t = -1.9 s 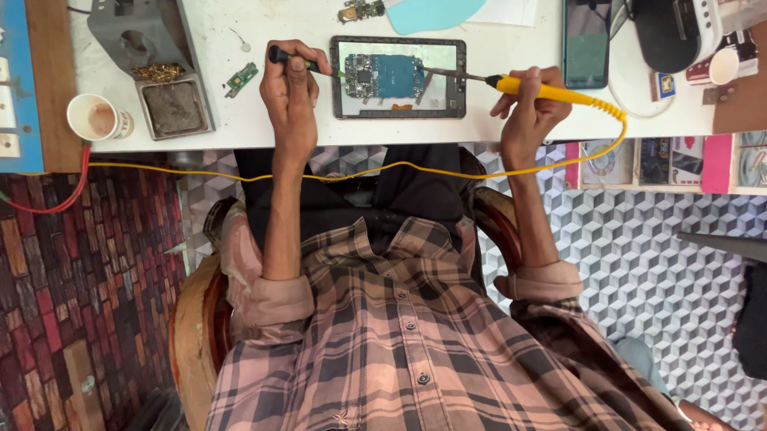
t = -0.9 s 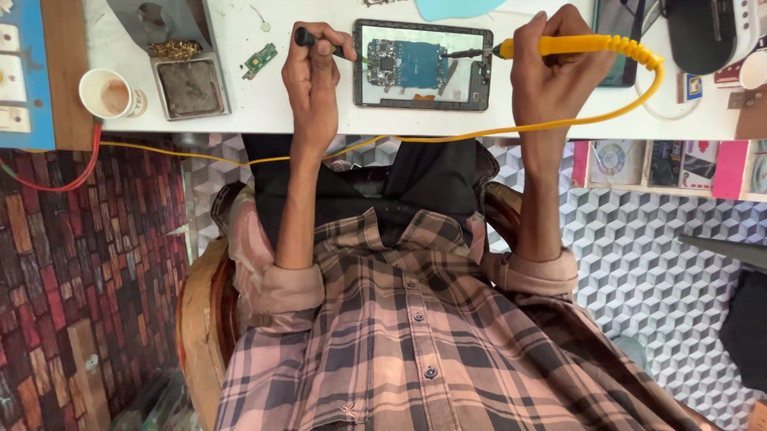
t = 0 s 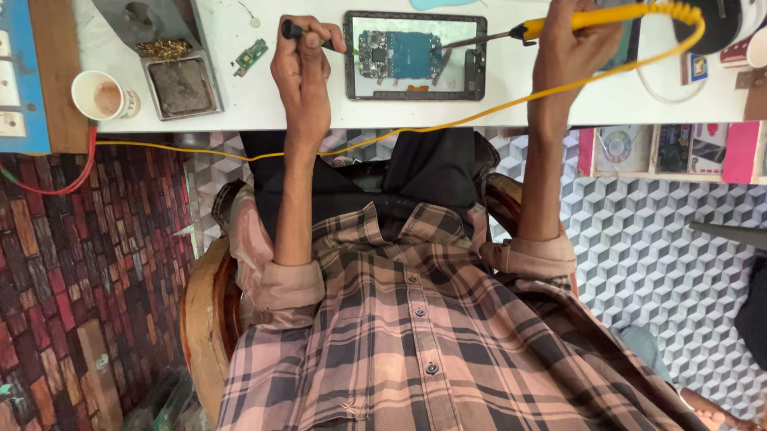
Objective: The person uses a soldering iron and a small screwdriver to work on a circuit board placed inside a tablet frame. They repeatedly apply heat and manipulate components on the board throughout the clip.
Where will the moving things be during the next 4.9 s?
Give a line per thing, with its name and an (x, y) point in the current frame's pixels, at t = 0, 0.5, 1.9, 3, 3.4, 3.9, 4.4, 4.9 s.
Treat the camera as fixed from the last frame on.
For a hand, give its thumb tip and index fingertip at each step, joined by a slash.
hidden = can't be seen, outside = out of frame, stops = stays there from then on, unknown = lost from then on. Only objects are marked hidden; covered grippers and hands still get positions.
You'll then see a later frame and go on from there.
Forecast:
yellow soldering iron: (554, 24) (571, 61) (547, 70) (546, 68) (543, 71) (551, 66) (541, 66) (542, 67)
right hand: outside/(570, 29) (601, 52)/(566, 58) (581, 56)/(545, 66) (577, 53)/(544, 62) (574, 54)/(539, 66) (581, 52)/(546, 61) (570, 50)/(536, 59) (572, 51)/(538, 59)

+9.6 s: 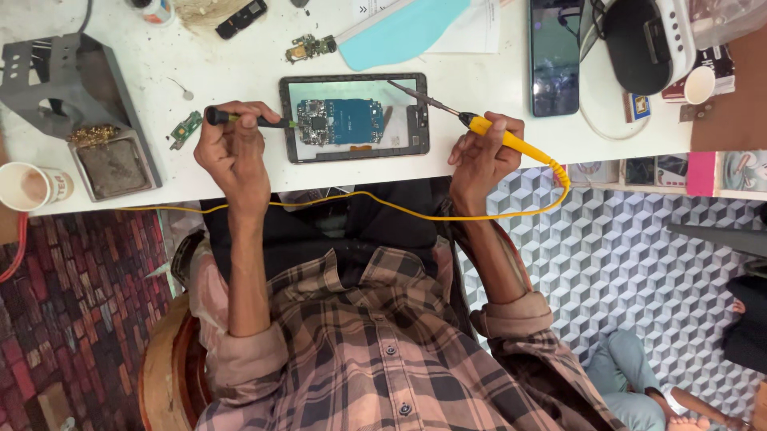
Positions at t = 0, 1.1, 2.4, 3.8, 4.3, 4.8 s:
left hand: (246, 114)/(251, 114) (249, 118)/(265, 115) (244, 122)/(260, 115) (251, 129)/(266, 122) (249, 130)/(265, 121) (246, 124)/(266, 117)

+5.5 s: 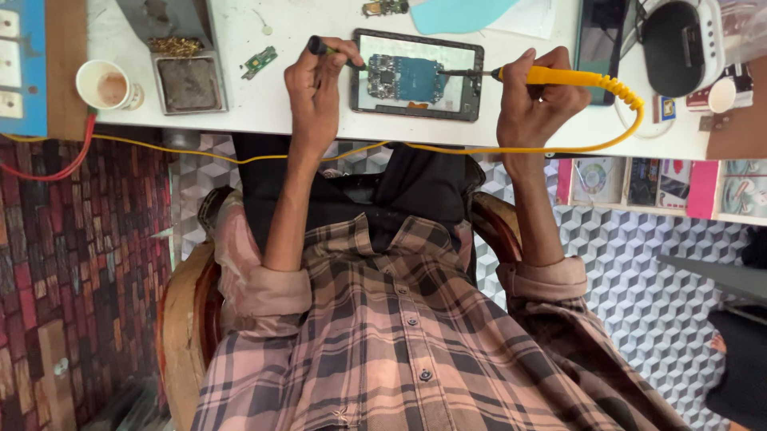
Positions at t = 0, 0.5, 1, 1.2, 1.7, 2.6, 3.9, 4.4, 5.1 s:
yellow soldering iron: (536, 74) (531, 74) (543, 99) (545, 108) (532, 111) (535, 80) (532, 99) stops
left hand: (342, 52)/(355, 52) (339, 52)/(355, 54) (339, 46)/(352, 48) (340, 42)/(352, 45) stops
right hand: (525, 48)/(520, 83) (517, 48)/(520, 91) (563, 83)/(544, 93) (565, 95)/(545, 106) (551, 97)/(534, 108) (518, 50)/(522, 89) (550, 83)/(532, 96) stops

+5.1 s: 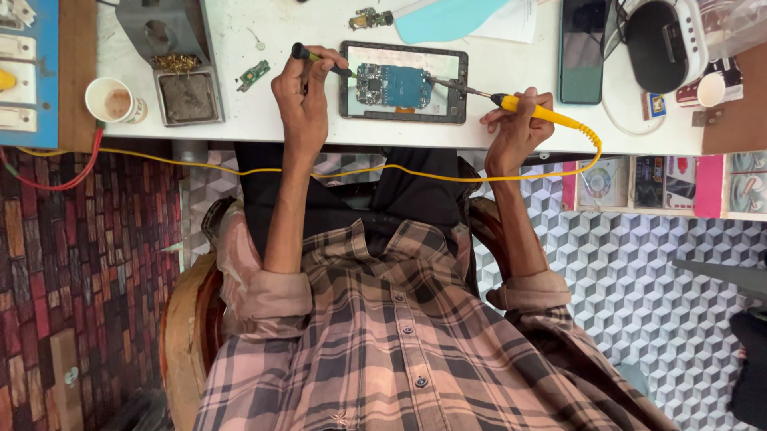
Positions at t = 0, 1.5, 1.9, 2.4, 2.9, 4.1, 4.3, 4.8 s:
white paper cup of tea: (113, 101) (113, 101) (113, 101) (113, 95) (341, 245) (132, 179) (99, 115) (114, 98)
left hand: (327, 57)/(336, 60) (295, 103)/(313, 83) (140, 109)/(81, 134) (135, 80)/(102, 112) (378, 255)/(341, 244) (162, 176)/(122, 180) (124, 107)/(96, 119) (144, 100)/(94, 101)

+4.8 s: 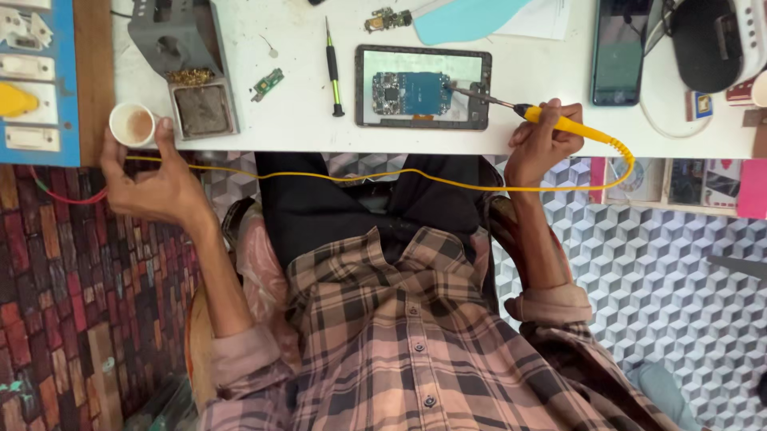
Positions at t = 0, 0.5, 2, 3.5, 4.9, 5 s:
left hand: (163, 122)/(115, 126) (210, 173)/(195, 180) (310, 58)/(319, 55) (317, 41)/(323, 35) (311, 46)/(321, 38) (312, 50)/(322, 41)
right hand: (557, 101)/(544, 119) (554, 97)/(541, 113) (571, 91)/(545, 97) (561, 101)/(540, 108) (554, 107)/(547, 102) (560, 106)/(547, 96)

